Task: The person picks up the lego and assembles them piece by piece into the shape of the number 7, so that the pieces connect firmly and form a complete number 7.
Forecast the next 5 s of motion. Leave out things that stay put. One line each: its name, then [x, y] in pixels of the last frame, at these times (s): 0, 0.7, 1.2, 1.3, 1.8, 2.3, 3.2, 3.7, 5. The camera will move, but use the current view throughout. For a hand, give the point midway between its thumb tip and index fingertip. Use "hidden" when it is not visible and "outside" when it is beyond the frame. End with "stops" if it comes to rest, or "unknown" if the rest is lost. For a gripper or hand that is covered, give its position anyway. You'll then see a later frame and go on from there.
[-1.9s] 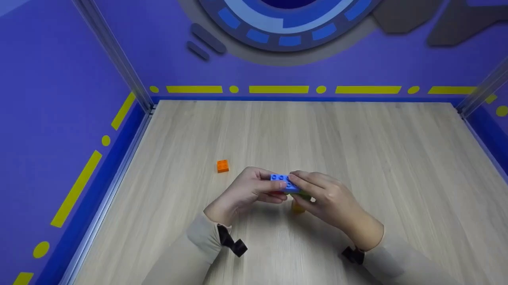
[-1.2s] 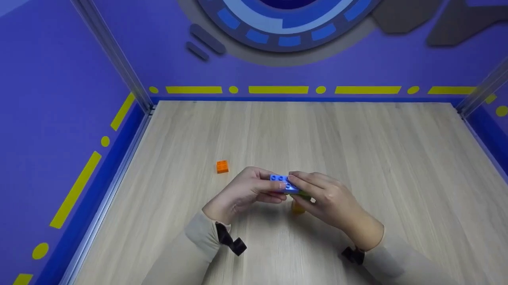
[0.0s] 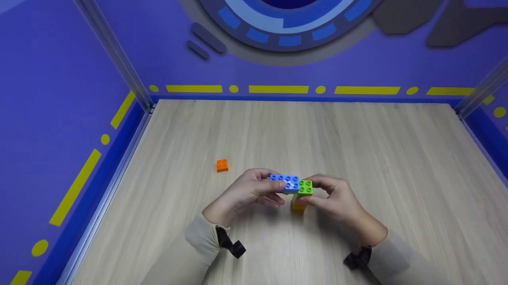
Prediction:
small orange square lego brick: [222, 165] [222, 165] [222, 165] [224, 165] [229, 159] [244, 153] [285, 163] [304, 174] [308, 186]
left hand: [289, 186] [235, 158] [221, 165] [222, 166] [229, 161] [245, 155] [285, 165] [303, 175] [308, 187]

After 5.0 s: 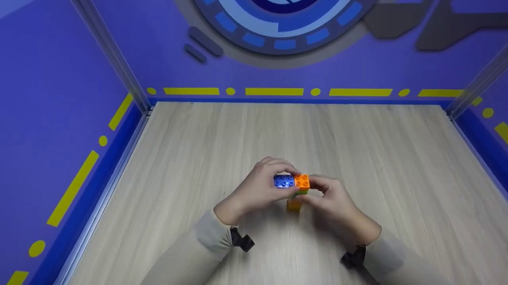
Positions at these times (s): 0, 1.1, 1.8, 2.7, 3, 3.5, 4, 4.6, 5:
small orange square lego brick: [302, 182] [301, 183] [302, 183] [301, 183] [301, 183] [301, 183] [301, 169] [298, 157] [297, 153]
multicolored 7-shaped lego assembly: [291, 184] [290, 184] [291, 185] [291, 187] [291, 187] [292, 188] [295, 178] [296, 169] [295, 166]
left hand: [303, 185] [303, 186] [302, 186] [272, 188] [269, 187] [269, 186] [271, 174] [272, 164] [271, 161]
right hand: [297, 192] [297, 192] [298, 193] [297, 192] [297, 192] [305, 191] [307, 183] [306, 172] [305, 170]

